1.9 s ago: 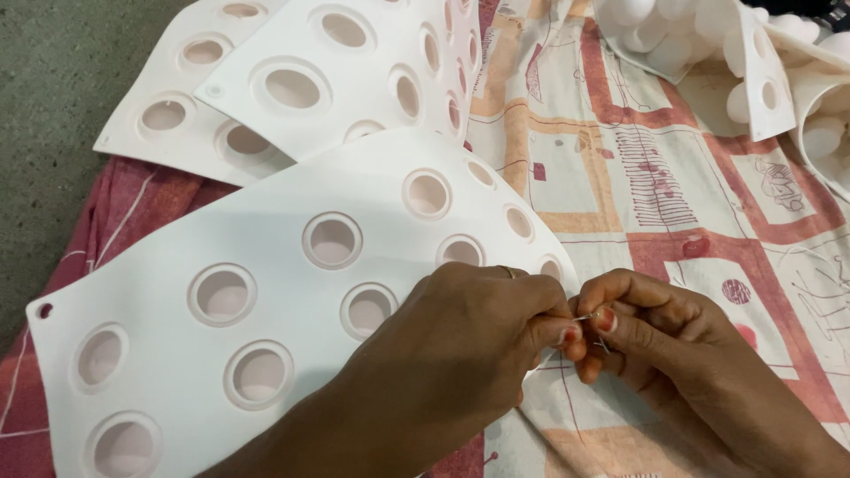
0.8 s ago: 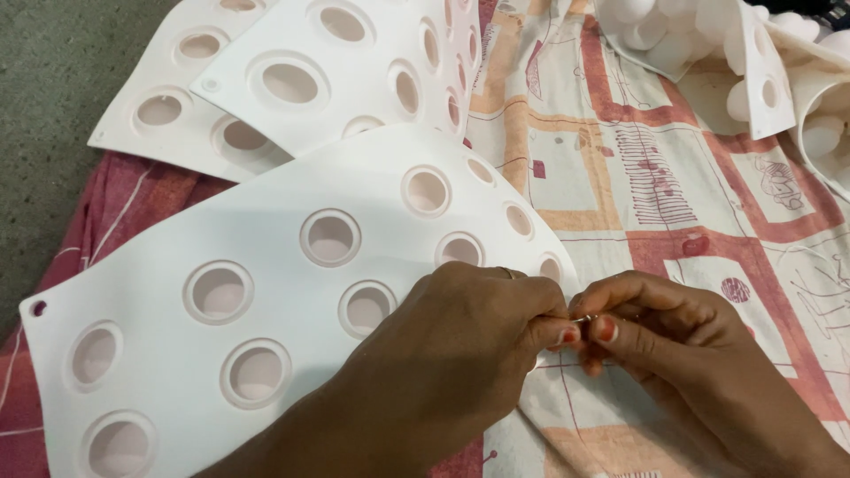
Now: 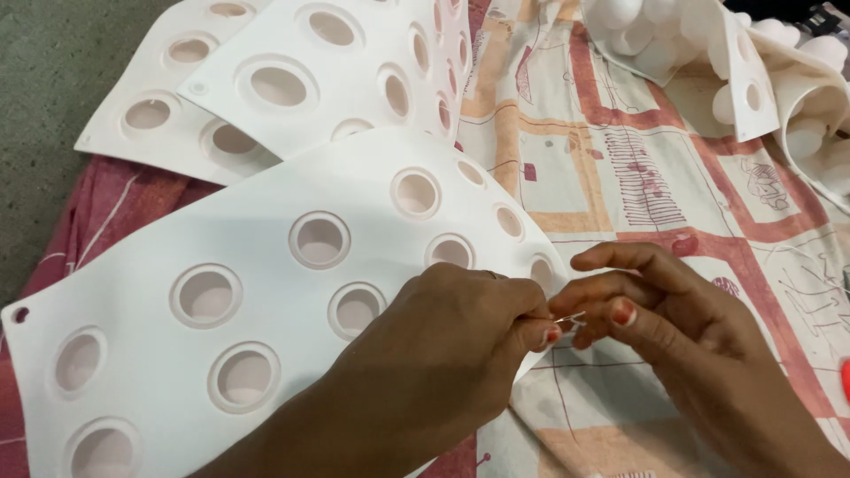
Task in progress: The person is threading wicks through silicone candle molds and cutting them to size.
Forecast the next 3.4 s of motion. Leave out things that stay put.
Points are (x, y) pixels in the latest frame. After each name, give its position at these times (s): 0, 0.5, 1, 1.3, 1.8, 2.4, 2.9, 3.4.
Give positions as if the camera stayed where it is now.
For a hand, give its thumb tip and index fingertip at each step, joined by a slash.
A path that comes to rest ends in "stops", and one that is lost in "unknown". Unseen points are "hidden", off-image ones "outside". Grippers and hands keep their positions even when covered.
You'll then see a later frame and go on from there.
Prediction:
white silicone candle mold: (286, 292) (286, 292) (286, 292) (286, 292) (286, 292) (286, 292) (286, 292) (314, 311)
long metal needle: (559, 321) (559, 326) (558, 330) (554, 333) (561, 333) (561, 334) (628, 224) (640, 257)
short white wick: (572, 323) (567, 335) (564, 346) (569, 361) (559, 363) (569, 336) (686, 267) (743, 288)
left hand: (552, 329)/(525, 353) (545, 335)/(526, 356) (541, 335)/(525, 356) (539, 334)/(522, 361) (547, 349)/(526, 358) (540, 339)/(526, 354) (499, 181)/(487, 191) (392, 402)/(390, 350)
right hand: (615, 305)/(585, 273) (591, 338)/(577, 315) (588, 347)/(578, 322) (595, 340)/(586, 321) (588, 338)/(584, 329) (595, 348)/(583, 322) (707, 243)/(690, 237) (756, 257)/(755, 273)

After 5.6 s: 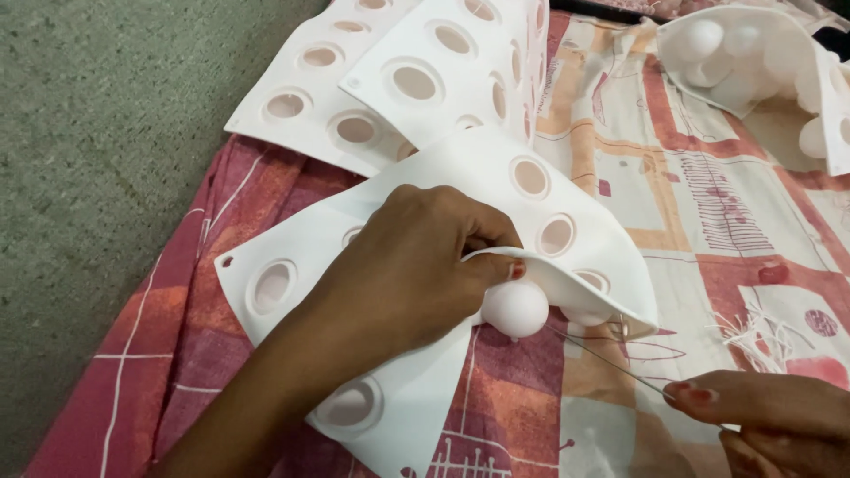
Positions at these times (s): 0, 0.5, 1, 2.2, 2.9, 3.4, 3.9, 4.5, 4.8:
white silicone candle mold: (465, 226) (458, 241) (461, 244) (465, 372) (465, 372) (438, 332) (487, 329) stops
long metal needle: hidden hidden hidden (529, 343) (568, 363) (598, 378) (653, 359) (679, 330) (674, 337)
left hand: (513, 269)/(517, 261) (514, 272)/(519, 257) (515, 275)/(523, 249) (508, 313)/(513, 311) (618, 431)/(658, 286) outside/(604, 342) (574, 471)/(595, 353) (525, 409)/(555, 412) (520, 420)/(527, 415)

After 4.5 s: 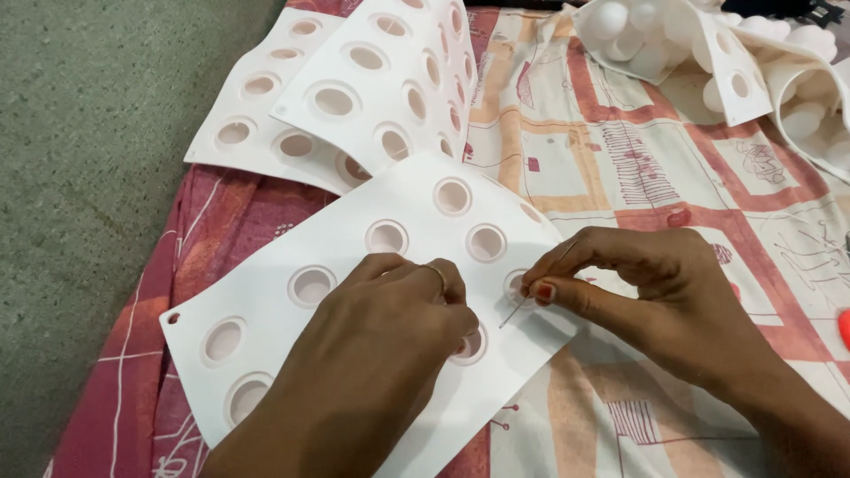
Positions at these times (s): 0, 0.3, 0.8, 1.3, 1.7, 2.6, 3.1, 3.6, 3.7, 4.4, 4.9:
white silicone candle mold: (372, 272) (372, 272) (372, 272) (372, 272) (372, 272) (372, 272) (372, 272) (372, 272) (372, 272) (440, 282) (456, 280)
curled white silicone candle mold: (388, 77) (388, 77) (388, 77) (388, 77) (388, 77) (403, 66) (466, 45) (448, 55) (460, 64) (466, 35) (442, 45)
white silicone candle mold: (259, 109) (259, 109) (259, 109) (259, 109) (259, 109) (259, 109) (259, 109) (259, 109) (259, 109) (323, 88) (313, 90)
long metal needle: (547, 268) (545, 274) (546, 269) (570, 225) (595, 201) (566, 225) (571, 211) (569, 215) (572, 222) (574, 220) (611, 150)
left hand: (437, 343)/(461, 343) (440, 354)/(446, 350) (459, 325)/(466, 318) (461, 316)/(455, 306) (417, 191)/(393, 197) (393, 147)/(356, 168) (398, 27)/(388, 32) (353, 22)/(320, 39) (386, 49)/(316, 31) (437, 56)/outside (398, 78)/(333, 32)
right hand: (548, 296)/(533, 288) (549, 297)/(532, 288) (550, 292)/(534, 281) (567, 260)/(550, 251) (608, 215)/(595, 227) (585, 242)/(576, 256) (589, 225)/(581, 241) (586, 230)/(580, 241) (587, 233)/(582, 247) (590, 232)/(580, 243) (625, 175)/(612, 174)

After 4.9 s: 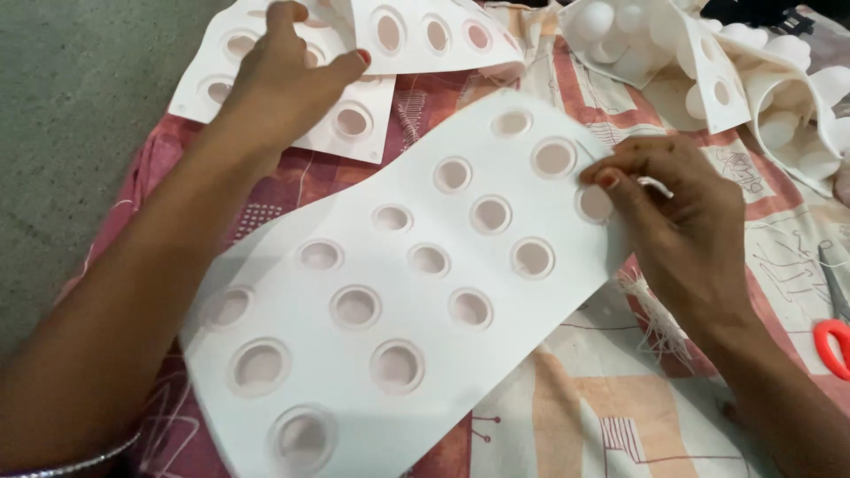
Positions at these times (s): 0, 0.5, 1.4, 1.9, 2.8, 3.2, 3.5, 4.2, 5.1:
white silicone candle mold: (412, 285) (376, 259) stops
long metal needle: (591, 153) (577, 165) (383, 225) (469, 264) (468, 270) (466, 268) (465, 269) (461, 253) (471, 253)
bunch of cut white wicks: (660, 325) (660, 325) (660, 325) (608, 338) (633, 285) (658, 305) (658, 305) (658, 305) hidden
short white wick: hidden hidden hidden hidden (504, 298) (505, 297) (502, 299) (498, 290) (529, 302)
left hand: (369, 61)/(302, 6) (464, 240)/(478, 194) (435, 187)/(465, 208) (501, 288)/(496, 282) (487, 294)/(489, 285) (487, 287)/(486, 285) (487, 285)/(484, 287) (480, 269)/(473, 280) (461, 256)/(471, 292)
right hand: (604, 181)/(591, 178) (576, 198)/(560, 189) (646, 283)/(648, 258) (613, 335)/(598, 311) (637, 293)/(637, 269) (628, 254)/(629, 225) (525, 311)/(512, 285) (609, 262)/(606, 223) (526, 285)/(521, 279)

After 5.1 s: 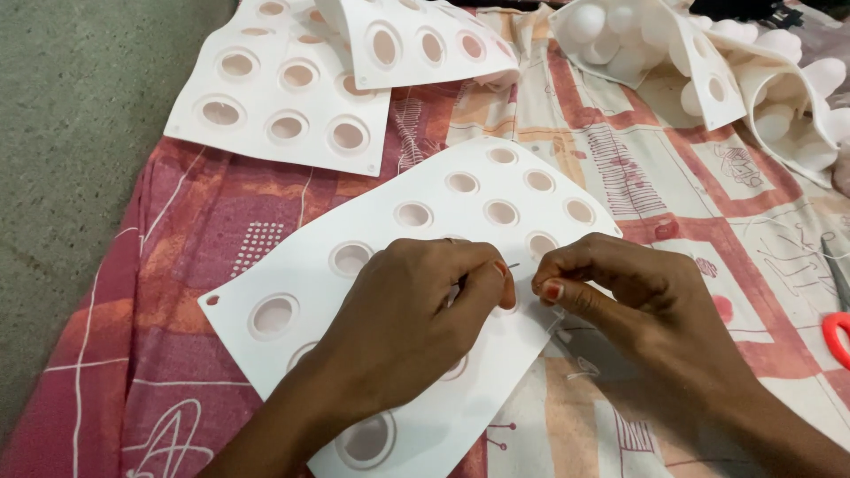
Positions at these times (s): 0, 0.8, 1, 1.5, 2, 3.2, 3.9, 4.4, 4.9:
left hand: (491, 276)/(500, 310) (504, 284)/(516, 266) (502, 292)/(503, 272) (506, 297)/(500, 283) stops
right hand: (548, 296)/(542, 291) (546, 282)/(532, 280) (550, 282)/(536, 272) (541, 282)/(525, 294) (541, 284)/(526, 296) (539, 289)/(525, 292) (543, 279)/(528, 290) (548, 280)/(534, 303) (540, 283)/(520, 280)

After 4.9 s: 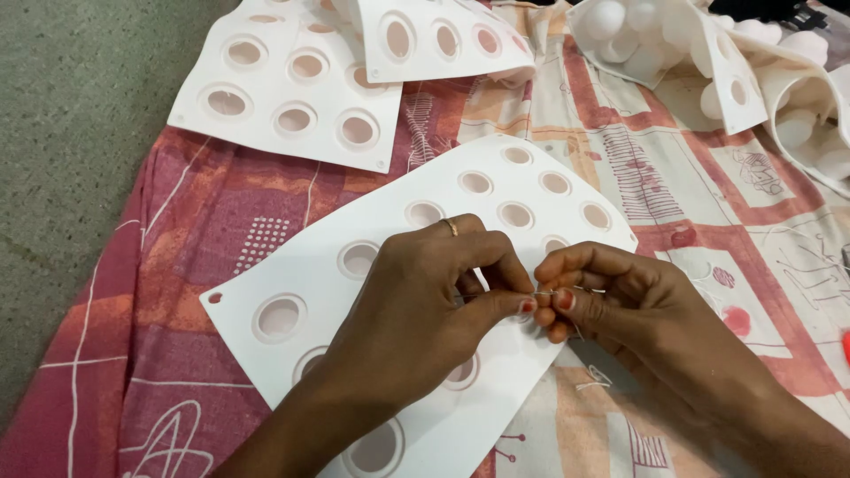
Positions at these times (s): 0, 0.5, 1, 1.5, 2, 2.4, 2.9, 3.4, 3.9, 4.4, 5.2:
long metal needle: (515, 293) (515, 297) (513, 298) (513, 298) (507, 302) (511, 305) (521, 306) (459, 295) (528, 280) (566, 260) (575, 261)
short white wick: (571, 321) (570, 326) (569, 325) (571, 326) (564, 335) (560, 340) (566, 336) (577, 321) (587, 307) (617, 289) (646, 276)
left hand: (525, 307)/(519, 291) (523, 307)/(517, 293) (520, 309)/(518, 295) (521, 308)/(517, 297) (518, 311)/(516, 297) (522, 316)/(518, 304) (524, 323)/(521, 294) outside/(604, 305) (482, 465)/(477, 429) (447, 452)/(435, 430) (452, 435)/(439, 405)
right hand: (559, 293)/(537, 288) (558, 295)/(544, 307) (559, 296)/(544, 307) (560, 295)/(545, 306) (561, 310)/(553, 298) (568, 309)/(551, 298) (568, 318)/(559, 296) (586, 314)/(598, 300) (593, 276)/(589, 269) (614, 262)/(613, 265) (651, 238)/(652, 252)

